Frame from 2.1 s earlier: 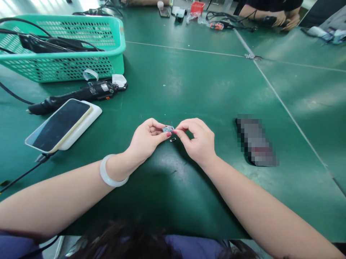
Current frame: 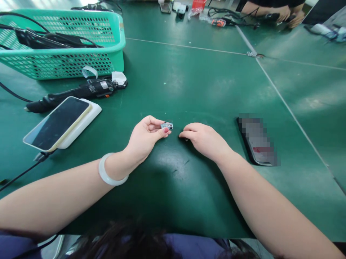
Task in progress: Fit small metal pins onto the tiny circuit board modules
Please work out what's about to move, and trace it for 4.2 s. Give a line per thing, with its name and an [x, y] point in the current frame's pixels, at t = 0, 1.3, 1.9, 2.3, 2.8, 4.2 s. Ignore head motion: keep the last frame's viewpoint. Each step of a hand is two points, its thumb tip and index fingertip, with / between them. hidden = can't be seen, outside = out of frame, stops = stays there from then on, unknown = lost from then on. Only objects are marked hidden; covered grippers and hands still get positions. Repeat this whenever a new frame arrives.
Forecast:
tiny blue-grey circuit module: [167, 126] [171, 131] [173, 134] [172, 135] [173, 133] [118, 139]
slotted metal clip: [187, 140] [184, 141] [177, 134] [173, 135] [173, 133] hidden
left hand: [172, 128]/[162, 126] [175, 136]/[166, 130] [178, 139]/[169, 133] [178, 141]/[170, 134] [178, 139]/[168, 133] [130, 143]/[125, 137]
right hand: [189, 135]/[180, 139] [187, 137]/[187, 141] [184, 129]/[182, 134] [179, 131]/[176, 136] [183, 131]/[176, 130] [180, 134]/[181, 130]

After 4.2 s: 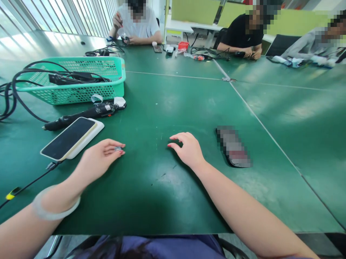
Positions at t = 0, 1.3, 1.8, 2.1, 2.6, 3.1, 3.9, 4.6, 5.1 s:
tiny blue-grey circuit module: hidden [81, 167] [145, 143] [154, 134] [158, 138] [165, 141] stops
left hand: [128, 152]/[123, 148] [87, 167]/[90, 162] [151, 142]/[152, 141] [160, 132]/[160, 131] [163, 142]/[164, 134] [167, 143]/[167, 136] [168, 146]/[171, 137] [169, 149]/[172, 135] [170, 147]/[171, 138]
right hand: [169, 144]/[170, 140] [170, 141]/[168, 143] [169, 142]/[167, 145] [176, 143]/[168, 141] [171, 148]/[168, 149] [170, 141]/[166, 140] [169, 141]/[172, 147] [169, 140]/[172, 146] [165, 142]/[170, 146]

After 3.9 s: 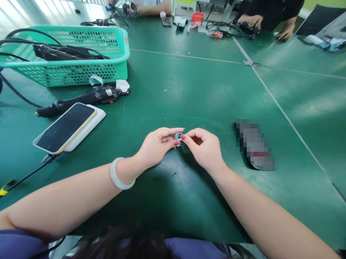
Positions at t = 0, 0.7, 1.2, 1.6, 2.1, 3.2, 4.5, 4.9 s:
left hand: [180, 142]/[183, 131] [182, 146]/[186, 129] [183, 143]/[184, 132] [178, 135]/[178, 128] [174, 133]/[175, 129] [185, 146]/[180, 136] [183, 142]/[177, 134] [184, 147]/[178, 139]
right hand: [183, 135]/[184, 143] [182, 135]/[185, 143] [177, 137]/[183, 142] [188, 136]/[189, 135] [191, 136]/[186, 141] [181, 138]/[181, 141] [184, 135]/[177, 136] [181, 138]/[178, 140]

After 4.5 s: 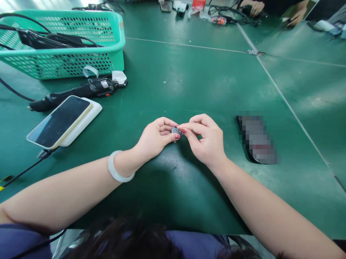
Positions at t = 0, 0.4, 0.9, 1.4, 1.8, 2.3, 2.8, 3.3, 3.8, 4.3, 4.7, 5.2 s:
tiny blue-grey circuit module: [176, 131] [175, 134] [181, 139] [178, 133] [168, 121] [172, 126] [173, 128] [173, 128] [170, 123] [175, 131] [176, 133] [174, 128]
small copper pin: [174, 141] [174, 141] [174, 141] [174, 141] [174, 141] [174, 141] [174, 141] [174, 141] [177, 135] [180, 130] [179, 131] hidden
left hand: [182, 136]/[176, 128] [184, 140]/[178, 133] [186, 143]/[182, 136] [182, 134]/[178, 127] [174, 124]/[166, 119] [180, 131]/[171, 124] [180, 134]/[169, 127] [182, 132]/[171, 125] [176, 125]/[167, 122] [181, 137]/[172, 129] [181, 139]/[173, 131] [181, 132]/[171, 126]
right hand: [183, 128]/[176, 129] [181, 131]/[177, 134] [184, 133]/[180, 137] [189, 126]/[182, 126] [174, 140]/[172, 143] [184, 130]/[181, 134] [183, 133]/[181, 139] [184, 129]/[180, 131] [175, 139]/[173, 141] [185, 130]/[180, 130] [184, 132]/[178, 133] [188, 128]/[180, 128]

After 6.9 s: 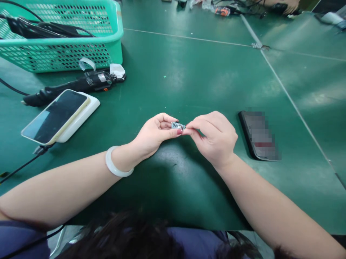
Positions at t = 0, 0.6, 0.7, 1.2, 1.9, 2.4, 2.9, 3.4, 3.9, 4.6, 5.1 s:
tiny blue-grey circuit module: [178, 126] [174, 124] [175, 125] [175, 124] [175, 125] [176, 127] [176, 127] [177, 127] [177, 126] [170, 134] hidden
slotted metal clip: hidden [190, 127] [189, 127] [188, 125] [187, 125] [180, 128] [179, 127] [178, 127] [178, 126] hidden hidden
left hand: [185, 131]/[175, 123] [182, 128]/[172, 121] [183, 129]/[172, 122] [182, 128]/[172, 122] [182, 129]/[172, 122] [183, 131]/[173, 125] [184, 132]/[174, 126] [184, 132]/[174, 125] [183, 130]/[172, 123] [172, 130]/[169, 129] [98, 140]/[99, 135]
right hand: [182, 129]/[185, 131] [189, 128]/[188, 129] [190, 128]/[185, 127] [187, 128]/[188, 125] [193, 125]/[190, 128] [187, 127]/[184, 131] [186, 127]/[182, 132] [188, 125]/[181, 129] [184, 129]/[179, 126] [173, 135]/[171, 134] [180, 130]/[177, 123]

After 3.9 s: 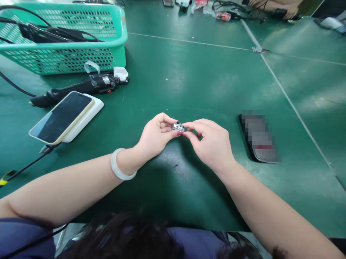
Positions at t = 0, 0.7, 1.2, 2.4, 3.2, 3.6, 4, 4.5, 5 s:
tiny blue-grey circuit module: [178, 127] [172, 136] hidden hidden hidden hidden hidden hidden hidden
tiny blue-grey circuit module: hidden hidden hidden [98, 142] [165, 120] [170, 126] [172, 126] [174, 127] [175, 128]
slotted metal clip: hidden hidden hidden hidden [171, 132] [181, 130] [184, 129] [189, 140] [189, 140]
left hand: [184, 132]/[174, 124] [174, 131]/[171, 130] [101, 140]/[102, 135] [102, 143]/[103, 136] [168, 119]/[167, 116] [174, 123]/[174, 121] [177, 130]/[177, 121] [180, 132]/[179, 124] [179, 132]/[181, 123]
right hand: [185, 130]/[180, 128] [174, 136]/[172, 135] [181, 131]/[178, 125] [181, 130]/[177, 126] [168, 137]/[166, 128] [182, 127]/[181, 127] [186, 123]/[184, 121] [184, 125]/[185, 125] [188, 122]/[189, 122]

